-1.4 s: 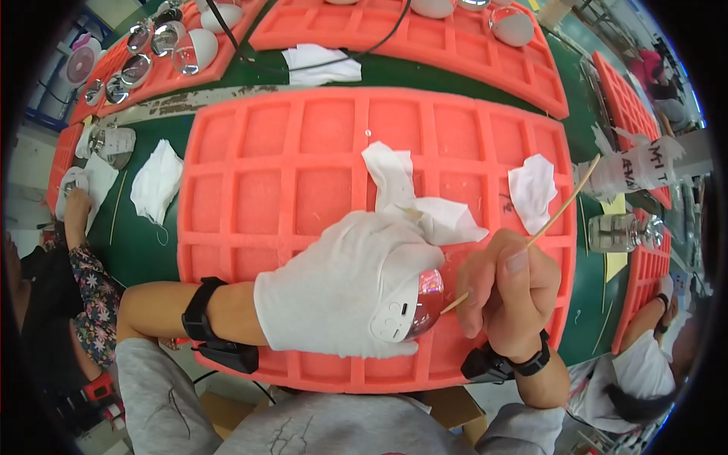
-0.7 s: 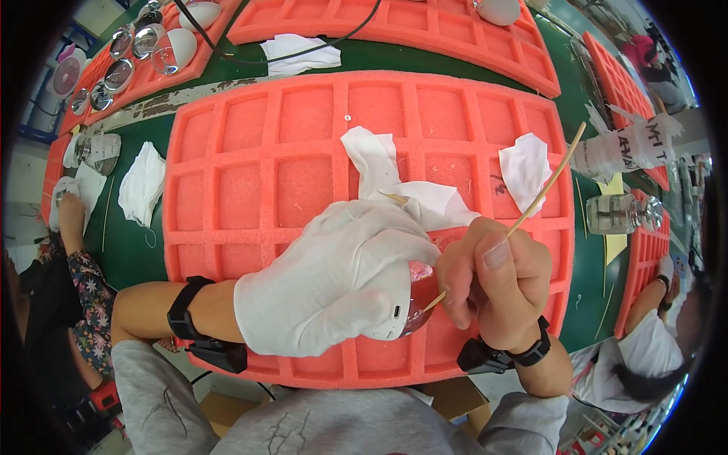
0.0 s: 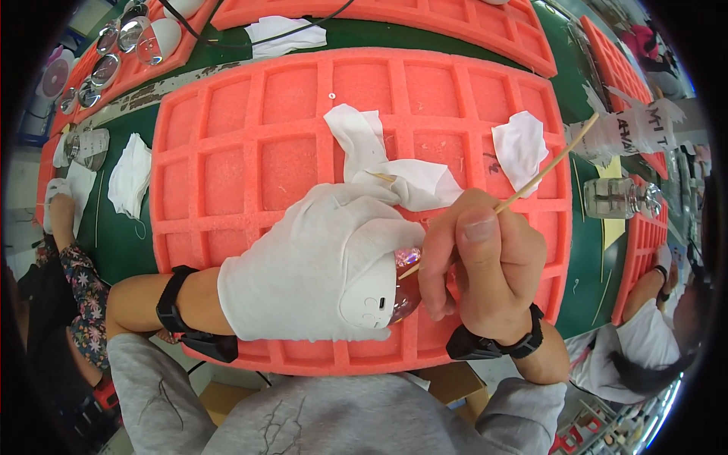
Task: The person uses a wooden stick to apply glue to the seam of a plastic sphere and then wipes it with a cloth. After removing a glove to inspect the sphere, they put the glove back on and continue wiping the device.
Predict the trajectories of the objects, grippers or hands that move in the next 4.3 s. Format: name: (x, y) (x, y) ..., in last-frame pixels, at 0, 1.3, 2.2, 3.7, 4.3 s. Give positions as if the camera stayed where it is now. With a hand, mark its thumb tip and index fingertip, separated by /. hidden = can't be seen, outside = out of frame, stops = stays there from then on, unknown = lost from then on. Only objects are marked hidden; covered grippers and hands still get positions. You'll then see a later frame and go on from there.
thin wooden stick: (505, 205) (488, 206) (482, 200) (472, 190) (454, 192)
left hand: (391, 307)/(414, 244) (383, 302)/(406, 237) (376, 316)/(398, 246) (383, 294)/(398, 252) (384, 293)/(405, 246)
right hand: (480, 212)/(434, 265) (447, 211)/(411, 264) (457, 216)/(422, 269) (454, 177)/(416, 244) (430, 190)/(405, 260)

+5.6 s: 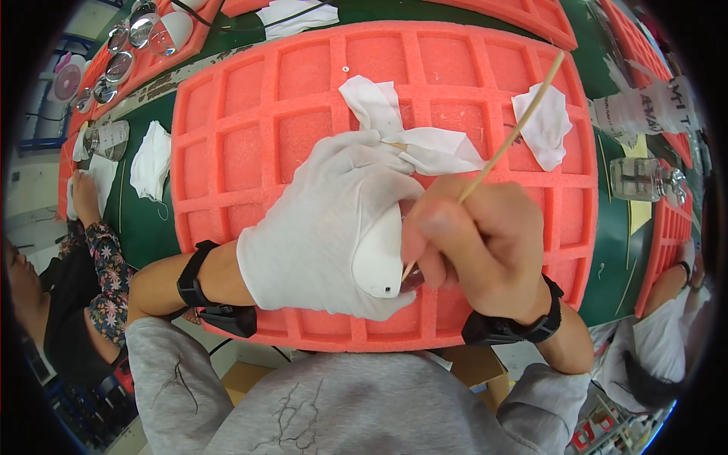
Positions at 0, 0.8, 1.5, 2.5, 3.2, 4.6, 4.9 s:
thin wooden stick: (485, 172) (484, 148) (479, 146) (480, 156) (493, 166) (502, 178) (503, 176)
left hand: (402, 273)/(424, 198) (398, 275)/(414, 213) (400, 273)/(415, 202) (398, 276)/(422, 196) (395, 274)/(412, 203) (398, 271)/(419, 199) (396, 270)/(419, 197)
right hand: (444, 173)/(419, 237) (461, 141)/(421, 205) (454, 139)/(416, 202) (454, 150)/(421, 216) (441, 185)/(417, 245) (429, 227)/(408, 257) (442, 197)/(417, 239)

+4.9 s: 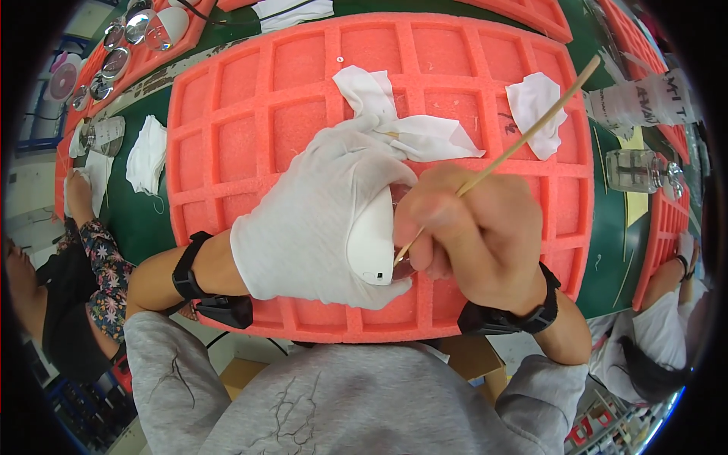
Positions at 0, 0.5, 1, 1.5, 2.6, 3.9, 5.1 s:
white and clear plastic sphere: (386, 235) (383, 236) (383, 235) (385, 237) (395, 238) (399, 243) (392, 247)
thin wooden stick: (498, 162) (510, 166) (504, 161) (514, 190) (519, 183) (448, 212) (398, 307)
left hand: (392, 260)/(415, 186) (388, 263)/(411, 190) (391, 265)/(414, 189) (393, 263)/(417, 194) (388, 267)/(414, 197) (397, 246)/(421, 193) (377, 279)/(417, 214)
right hand: (438, 183)/(413, 226) (433, 188)/(410, 221) (434, 200)/(408, 225) (431, 203)/(408, 231) (450, 203)/(425, 229) (503, 248)/(443, 219) (399, 312)/(380, 311)

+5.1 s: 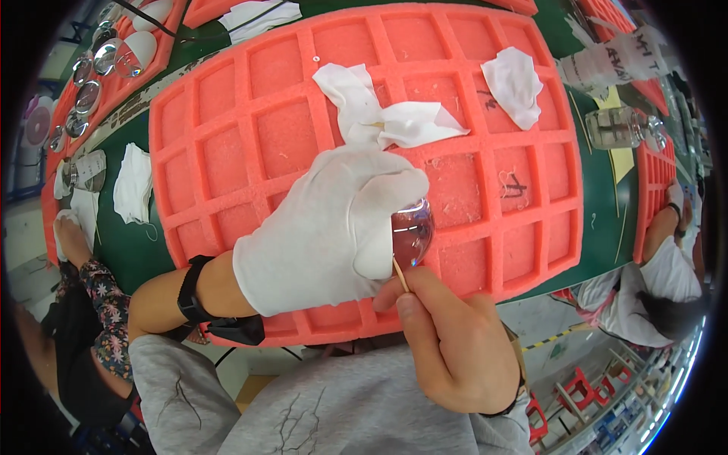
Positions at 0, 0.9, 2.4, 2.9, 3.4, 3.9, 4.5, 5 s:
white and clear plastic sphere: (394, 235) (392, 233) (381, 222) (380, 223) (380, 224) (378, 224) (383, 224) (387, 227)
left hand: (382, 270)/(414, 198) (389, 259)/(413, 189) (384, 250)/(398, 178) unknown
right hand: (412, 299)/(393, 301) (408, 305)/(403, 310) (398, 301)/(393, 248) (400, 309)/(393, 253) (407, 325)/(393, 262) (403, 312)/(393, 254) (406, 298)/(394, 241) (412, 311)/(398, 255)

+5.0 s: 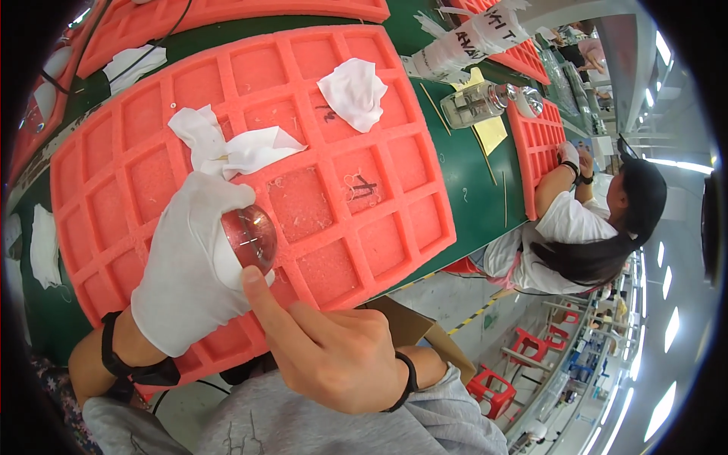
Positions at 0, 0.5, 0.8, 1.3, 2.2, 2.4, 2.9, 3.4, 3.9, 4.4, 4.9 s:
white and clear plastic sphere: (243, 245) (255, 240) (256, 241) (253, 243) (254, 241) (258, 244) (254, 243) (255, 241) (257, 242) (250, 244) (251, 257)
thin wooden stick: hidden hidden hidden hidden hidden hidden hidden hidden hidden (365, 10) (335, 200)
left hand: (256, 266)/(243, 199) (260, 261)/(250, 197) (260, 259)/(252, 198) (257, 260)/(253, 213) (265, 264)/(258, 201) (263, 265)/(259, 205) (258, 257)/(245, 229) (259, 258)/(250, 202) (267, 266)/(250, 200) (271, 280)/(248, 197) (262, 285)/(252, 211)
right hand: (289, 316)/(251, 266) (296, 307)/(248, 259) (308, 307)/(257, 266) (297, 302)/(257, 267) (299, 302)/(258, 265) (303, 310)/(264, 274) (304, 307)/(262, 268) (295, 300)/(254, 261) (298, 302)/(258, 266) (375, 46)/outside (294, 189)/(249, 178)

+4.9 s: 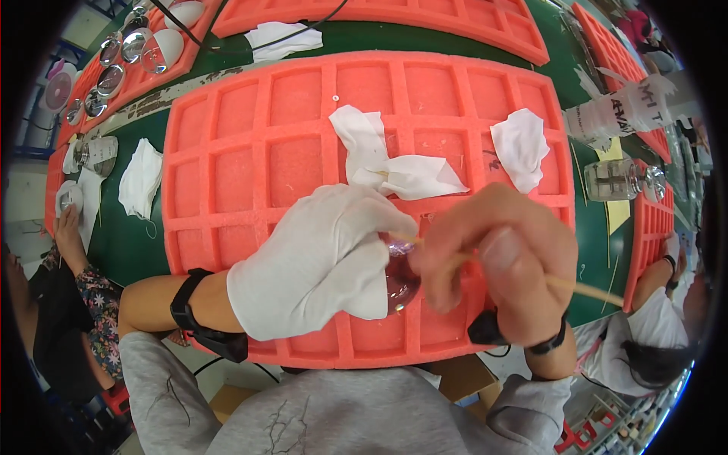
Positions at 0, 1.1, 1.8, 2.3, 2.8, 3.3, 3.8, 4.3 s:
thin wooden stick: (518, 272) (422, 370) (428, 365) (425, 365) (436, 363) (441, 353) (444, 343) (461, 333)
left hand: (381, 304)/(403, 234) (382, 332)/(422, 243) (381, 330)/(415, 242) (384, 324)/(414, 242) (379, 327)/(411, 245) (381, 332)/(417, 235) (384, 329)/(419, 238) (382, 314)/(412, 236)
right hand: (489, 251)/(430, 212) (392, 339)/(399, 314) (387, 328)/(399, 315) (391, 313)/(401, 309) (392, 315)/(400, 310) (392, 310)/(399, 303) (398, 305)/(401, 296) (423, 301)/(420, 291)

